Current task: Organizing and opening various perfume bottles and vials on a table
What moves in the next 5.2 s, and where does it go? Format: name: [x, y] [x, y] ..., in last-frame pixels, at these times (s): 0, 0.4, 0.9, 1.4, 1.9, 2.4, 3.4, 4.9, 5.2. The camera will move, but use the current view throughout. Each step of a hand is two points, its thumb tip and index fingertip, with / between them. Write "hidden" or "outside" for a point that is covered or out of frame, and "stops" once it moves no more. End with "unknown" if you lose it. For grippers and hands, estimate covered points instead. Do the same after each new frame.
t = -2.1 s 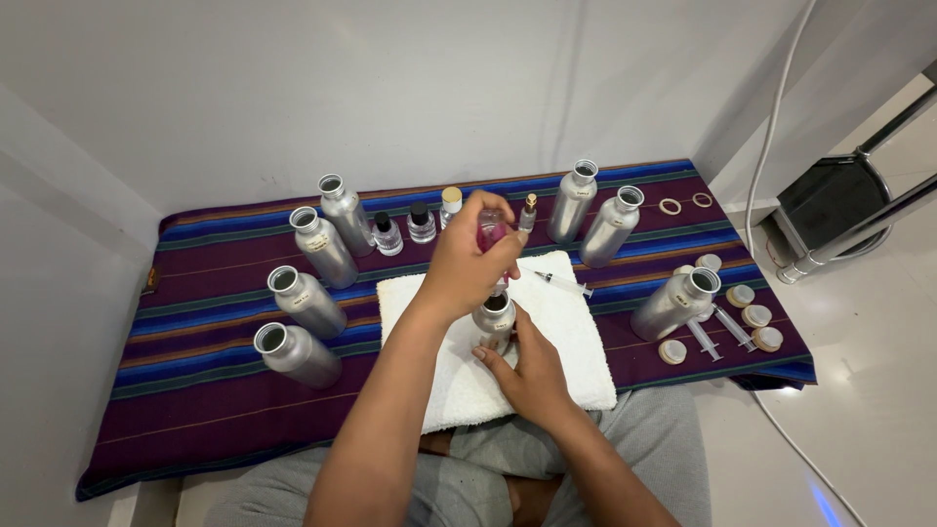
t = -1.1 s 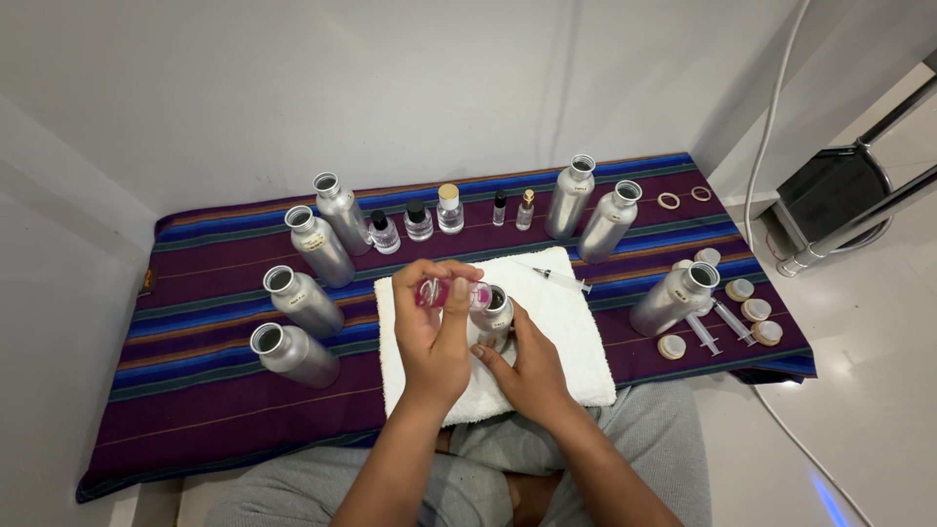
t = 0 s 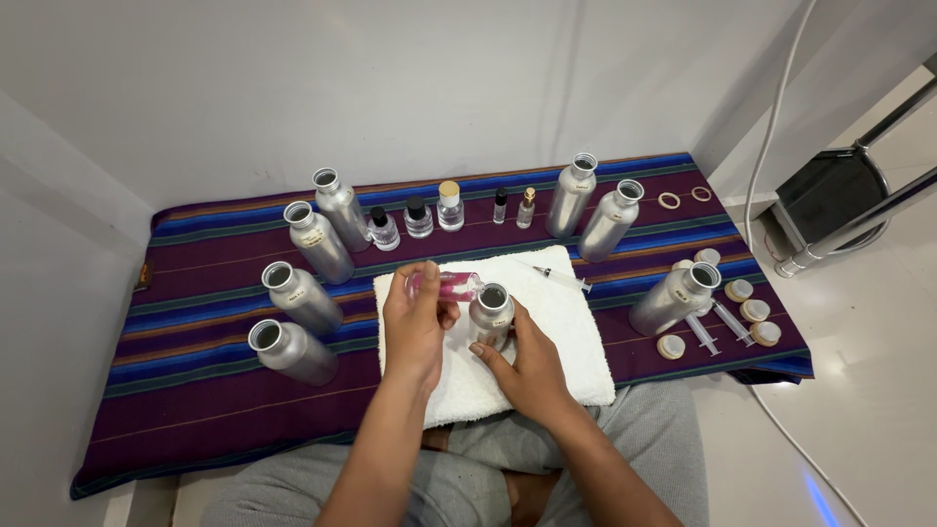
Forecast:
pink perfume bottle: [444, 287] [440, 296] [463, 264] [484, 260] [487, 261] [450, 286] [405, 333] [477, 382] [479, 381]
left hand: [433, 266]/[432, 270] [439, 280]/[427, 278] [495, 262]/[468, 211] [511, 264]/[511, 204] [514, 260]/[511, 202] [478, 277]/[450, 248] [394, 342]/[389, 329] [490, 403]/[484, 365] [495, 404]/[488, 365]
right hand: [468, 345]/[498, 289] [469, 347]/[497, 291] [470, 347]/[498, 291] [468, 347]/[498, 291] [468, 346]/[499, 292] [469, 346]/[499, 289] [531, 322]/[535, 305] [527, 385]/[519, 363] [533, 397]/[530, 361]

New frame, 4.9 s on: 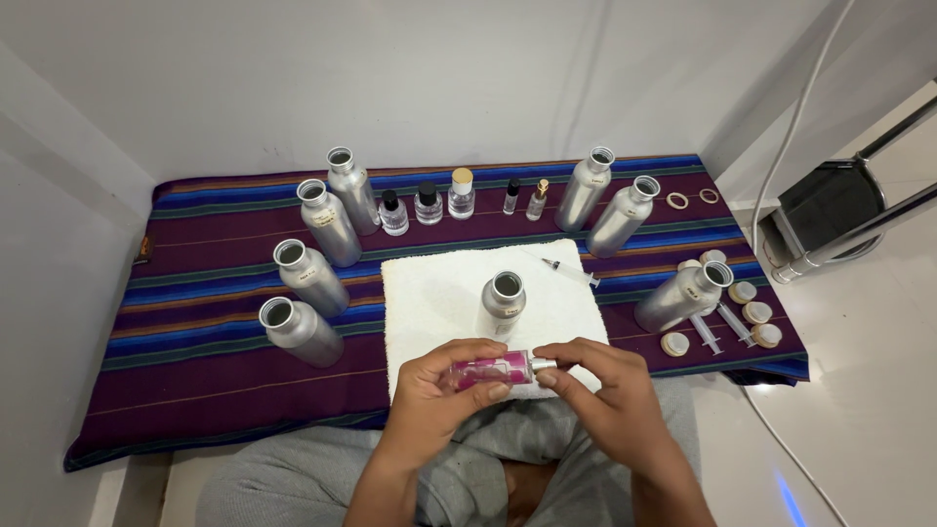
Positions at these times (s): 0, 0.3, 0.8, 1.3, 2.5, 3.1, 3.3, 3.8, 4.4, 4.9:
pink perfume bottle: [490, 370] [492, 369] [491, 380] [574, 266] [490, 194] stops
silver spray cap: [543, 365] [546, 365] [548, 375] [651, 271] [495, 171] stops
aluminium bottle: [502, 305] [502, 305] [502, 305] [502, 305] [502, 305] [502, 305] [499, 307] [545, 281] [660, 250] [655, 253]
left hand: [505, 391]/[500, 353] [509, 392]/[504, 353] [510, 404]/[502, 359] [469, 349]/[442, 301] [449, 323]/[441, 306] [453, 323]/[445, 308] [455, 323]/[449, 309] [455, 325]/[448, 311] [487, 339]/[468, 312] [505, 348]/[476, 300]
right hand: [542, 375]/[534, 353] [548, 386]/[545, 351] [544, 392]/[543, 365] [596, 292]/[627, 247] [525, 145]/[513, 136] [501, 201]/[499, 204] [493, 318]/[493, 275] [565, 274]/[561, 246] [678, 232]/[685, 214] [663, 237]/[673, 217]

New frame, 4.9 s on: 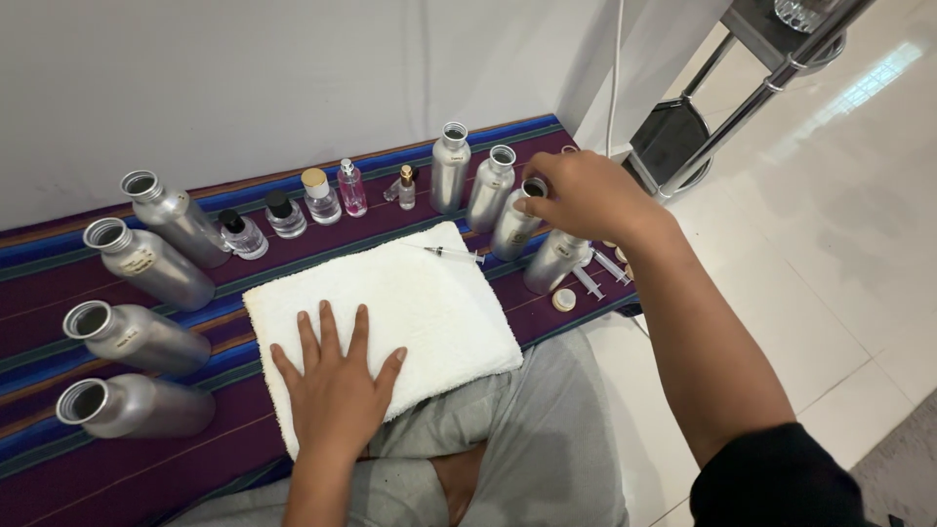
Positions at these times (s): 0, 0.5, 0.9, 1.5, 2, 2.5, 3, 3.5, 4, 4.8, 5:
aluminium bottle: [555, 259] [552, 258] [421, 300] [381, 313] stops
clear glass spray vial: [407, 195] [407, 195] [407, 195] [407, 195] [400, 213] [366, 262] [339, 308] [349, 313] [330, 318] [337, 292] [340, 284]
gold spray cap: [406, 173] [406, 173] [406, 173] [406, 173] [406, 197] [405, 238] [360, 276] [415, 259] [438, 303] [431, 311] [430, 312]
left hand: [400, 351]/[360, 308] [405, 349]/[357, 308] [413, 362]/[358, 307] [400, 348]/[350, 317] [403, 350]/[353, 323] [370, 334]/[295, 281] [341, 316]/[335, 285] [349, 327]/[336, 298] [333, 328]/[318, 305] [344, 281]/[333, 276] [343, 262]/[336, 262]
right hand: [522, 203]/[530, 181] [557, 255]/[552, 229] [428, 299]/[415, 264] [399, 227]/[416, 180] [395, 204]/[413, 200] [386, 246]/[385, 232] [354, 280]/[339, 267] [404, 276]/[388, 262] [428, 309]/[434, 297] [416, 313]/[419, 302] [415, 314]/[419, 303]

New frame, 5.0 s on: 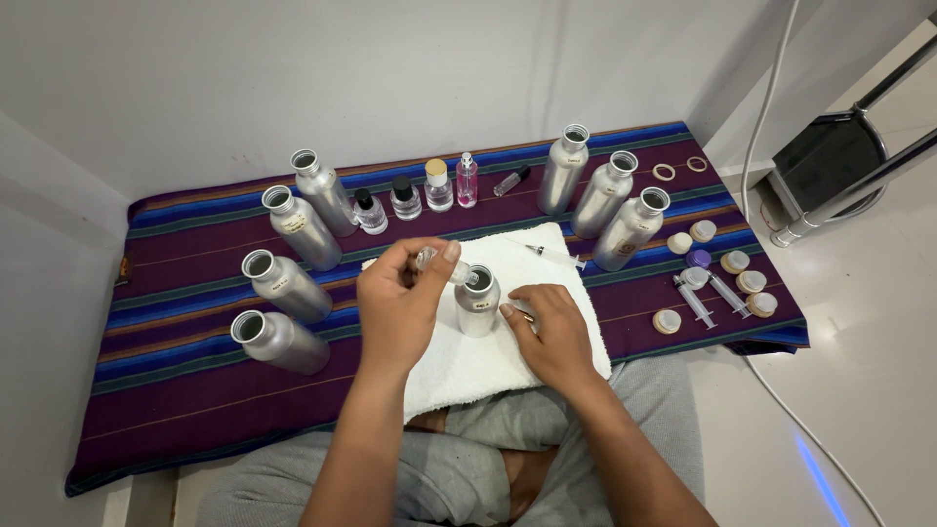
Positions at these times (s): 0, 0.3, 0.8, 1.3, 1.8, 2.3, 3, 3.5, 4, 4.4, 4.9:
clear glass spray vial: [447, 268] [453, 251] [451, 244] [450, 245] [450, 245] [452, 244] [454, 249] [448, 259] [445, 261] [452, 259] [474, 271]
left hand: [454, 248]/[448, 248] [470, 231]/[460, 236] [472, 228]/[460, 237] [472, 232]/[462, 241] [476, 231]/[462, 238] [481, 233]/[467, 238] [483, 238]/[467, 237] [485, 251]/[467, 247] [479, 250]/[462, 250] [488, 252]/[466, 251] [506, 261]/[483, 256]

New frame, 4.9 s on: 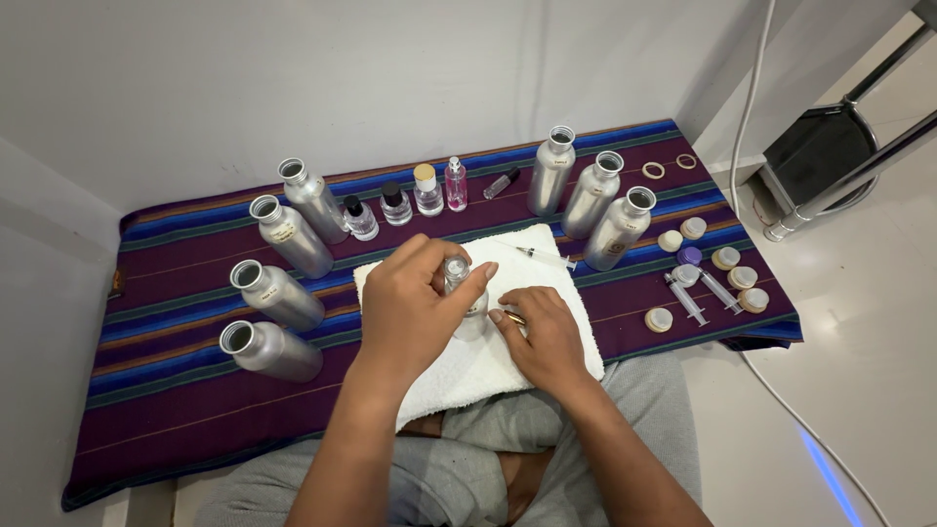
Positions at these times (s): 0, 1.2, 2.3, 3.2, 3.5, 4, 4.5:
clear glass spray vial: [458, 277] [437, 317] [477, 348] [480, 363] [531, 221] [500, 196] [498, 198]
gold spray cap: [514, 315] [564, 317] [524, 343] [532, 354] [571, 215] [505, 179] [506, 177]
left hand: [490, 266]/[467, 261] [440, 322]/[435, 304] [490, 364]/[476, 333] [500, 383]/[478, 350] [401, 323]/[379, 299] [433, 321]/[418, 308] [436, 323]/[422, 310]
right hand: [494, 313]/[501, 305] [562, 325]/[563, 302] [537, 335]/[527, 366] [530, 372]/[531, 339] [562, 220]/[578, 202] [509, 190]/[509, 181] [511, 184]/[508, 165]

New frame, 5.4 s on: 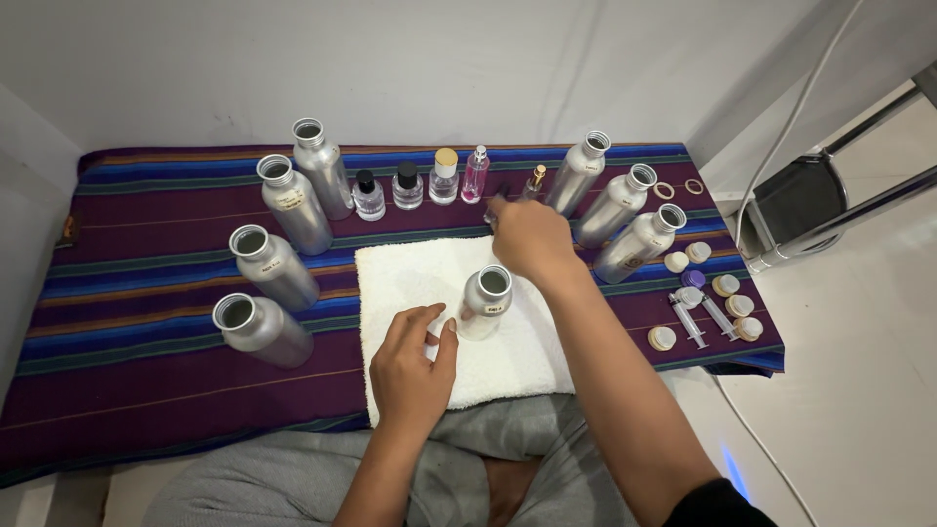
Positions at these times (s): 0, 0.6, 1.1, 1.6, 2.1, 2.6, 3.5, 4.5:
small clear glass vial: [492, 215] [508, 216] [545, 330] [501, 370] [483, 362] [488, 352] [478, 332] [479, 286]
small black cap: hidden hidden [571, 312] [516, 356] [514, 344] [516, 339] [576, 303] [526, 307]
left hand: [448, 323]/[444, 309] [450, 324]/[447, 309] [495, 357]/[485, 321] [505, 366]/[506, 331] [505, 361]/[503, 331] [503, 356]/[500, 324] [484, 344]/[483, 315] [484, 299]/[470, 263]
right hand: [498, 227]/[495, 213] [503, 217]/[504, 211] [538, 349]/[548, 322] [518, 365]/[509, 341] [501, 365]/[504, 314] [517, 356]/[495, 319] [565, 311]/[568, 298] [519, 312]/[524, 302]

